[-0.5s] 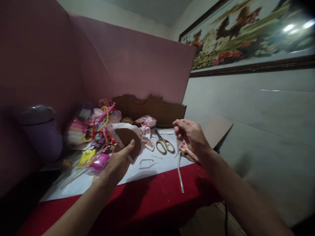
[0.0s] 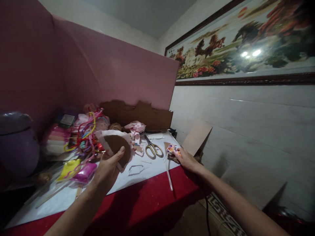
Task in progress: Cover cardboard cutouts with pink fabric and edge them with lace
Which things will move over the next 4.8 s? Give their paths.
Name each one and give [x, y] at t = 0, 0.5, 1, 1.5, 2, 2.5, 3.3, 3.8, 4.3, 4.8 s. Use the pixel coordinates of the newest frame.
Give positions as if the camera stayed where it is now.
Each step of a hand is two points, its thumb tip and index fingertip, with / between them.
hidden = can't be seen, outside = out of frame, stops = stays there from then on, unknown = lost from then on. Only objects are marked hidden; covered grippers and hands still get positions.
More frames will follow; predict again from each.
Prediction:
cardboard semicircle with pink fabric: [117, 147] [117, 149] [121, 153] [123, 154] stops
floral hot glue gun: [176, 152] [186, 143] [161, 165] [151, 165] [150, 165] [152, 162] [152, 160] [152, 160] [151, 164] [153, 159]
left hand: [127, 148]/[122, 140] [126, 148]/[123, 141] [125, 149]/[131, 145] [127, 150]/[131, 149] stops
right hand: [175, 153]/[175, 152] [184, 145]/[181, 143] [157, 179]/[160, 176] [145, 177]/[152, 183] [145, 177]/[151, 185] [147, 174]/[157, 181] [146, 171]/[156, 176] [146, 171]/[157, 176] [145, 177]/[158, 183] [148, 169]/[160, 175]

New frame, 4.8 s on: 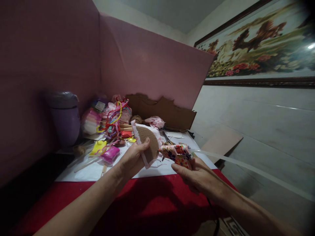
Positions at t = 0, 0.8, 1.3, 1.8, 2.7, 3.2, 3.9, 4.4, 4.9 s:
cardboard semicircle with pink fabric: [147, 143] [149, 143] [149, 144] [149, 144] [149, 144] [149, 144] [149, 144] [152, 146] [153, 147]
floral hot glue gun: [179, 153] [180, 150] [180, 153] [181, 149] [181, 149] [181, 158] [183, 153] [181, 149] [182, 144]
left hand: [151, 140]/[155, 138] [153, 141]/[158, 140] [153, 141]/[157, 139] [154, 141]/[159, 139] [154, 141]/[159, 140] [153, 141]/[156, 139] [153, 141]/[156, 140] [158, 144]/[163, 141] [159, 145]/[164, 142]
right hand: [172, 163]/[184, 172] [172, 160]/[185, 171] [173, 164]/[186, 174] [173, 159]/[186, 171] [173, 158]/[187, 170] [174, 168]/[188, 177] [175, 165]/[187, 177] [174, 158]/[186, 171] [175, 153]/[185, 167]

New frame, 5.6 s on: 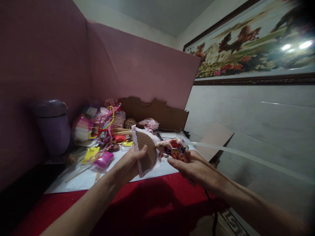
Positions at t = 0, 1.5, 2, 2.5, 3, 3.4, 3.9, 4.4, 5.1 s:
floral hot glue gun: [174, 147] [176, 147] [173, 144] [175, 146] [176, 146] [173, 143] [174, 144] [178, 144] [181, 138]
left hand: [149, 147]/[156, 145] [152, 150]/[159, 147] [153, 152]/[160, 151] [152, 152]/[160, 150] [153, 152]/[160, 151] [153, 153]/[162, 154] [153, 153]/[161, 153] [152, 151]/[159, 151] [151, 150]/[159, 150]
right hand: [168, 158]/[181, 169] [168, 156]/[181, 168] [166, 154]/[177, 166] [168, 155]/[176, 167] [169, 155]/[177, 168] [167, 151]/[174, 165] [168, 154]/[174, 165] [171, 154]/[179, 166] [174, 148]/[180, 161]

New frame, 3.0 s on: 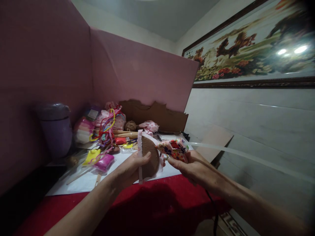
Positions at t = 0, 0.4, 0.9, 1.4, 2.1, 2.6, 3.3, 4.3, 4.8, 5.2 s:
cardboard semicircle with pink fabric: [150, 155] [149, 156] [150, 156] [150, 156] [149, 155] [146, 155] [136, 142] [132, 142] [131, 145] [130, 146]
floral hot glue gun: [175, 149] [173, 145] [173, 146] [177, 147] [181, 141] [189, 139] [190, 159] stops
left hand: [153, 154]/[160, 153] [153, 155]/[162, 156] [153, 156]/[161, 156] [152, 154]/[159, 153] [151, 152]/[159, 152] [150, 152]/[155, 152] [138, 140]/[143, 133] [133, 138]/[139, 134] [134, 141]/[135, 138] [134, 142]/[135, 140]
right hand: [169, 158]/[177, 170] [167, 154]/[174, 167] [167, 156]/[174, 167] [170, 156]/[178, 169] [174, 151]/[179, 163] [186, 143]/[186, 142] [159, 138]/[157, 144] [149, 147]/[143, 159] [146, 147]/[142, 162] [143, 148]/[139, 161]

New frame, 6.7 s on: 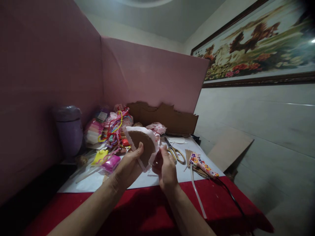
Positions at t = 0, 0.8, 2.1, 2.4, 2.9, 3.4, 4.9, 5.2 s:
cardboard semicircle with pink fabric: [143, 146] [144, 143] [145, 147] [145, 148] [144, 148] [142, 148] [144, 151] [145, 152]
left hand: [144, 143]/[147, 138] [151, 146]/[150, 142] [145, 144]/[152, 140] [145, 145]/[152, 138] [147, 146]/[152, 140] [149, 147]/[151, 147] [146, 143]/[147, 140] [147, 144]/[149, 141]
right hand: [163, 145]/[157, 154] [157, 151]/[156, 158] [156, 149]/[154, 157] [158, 148]/[157, 162] [155, 149]/[155, 164] [152, 151]/[148, 158] [161, 147]/[155, 155] [156, 149]/[154, 158]

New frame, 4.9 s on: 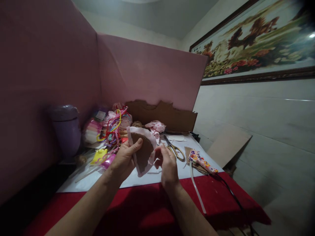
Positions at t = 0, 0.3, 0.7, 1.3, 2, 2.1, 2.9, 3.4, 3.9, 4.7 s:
cardboard semicircle with pink fabric: [143, 149] [144, 150] [143, 151] [142, 153] [143, 154] [142, 153] [148, 154] [147, 156] [146, 152] [147, 151]
left hand: [145, 141]/[146, 138] [146, 142]/[148, 139] [146, 143]/[148, 142] [147, 143]/[147, 141] [145, 142]/[149, 140] [143, 142]/[148, 139] [151, 149]/[153, 148] [149, 146]/[152, 146] [148, 144]/[149, 142] [150, 144]/[149, 142]
right hand: [160, 145]/[154, 153] [154, 147]/[153, 156] [155, 146]/[153, 158] [152, 148]/[149, 157] [166, 146]/[151, 159] [163, 145]/[149, 157] [158, 146]/[154, 150] [156, 146]/[151, 148] [152, 149]/[148, 150] [197, 159]/[199, 159]

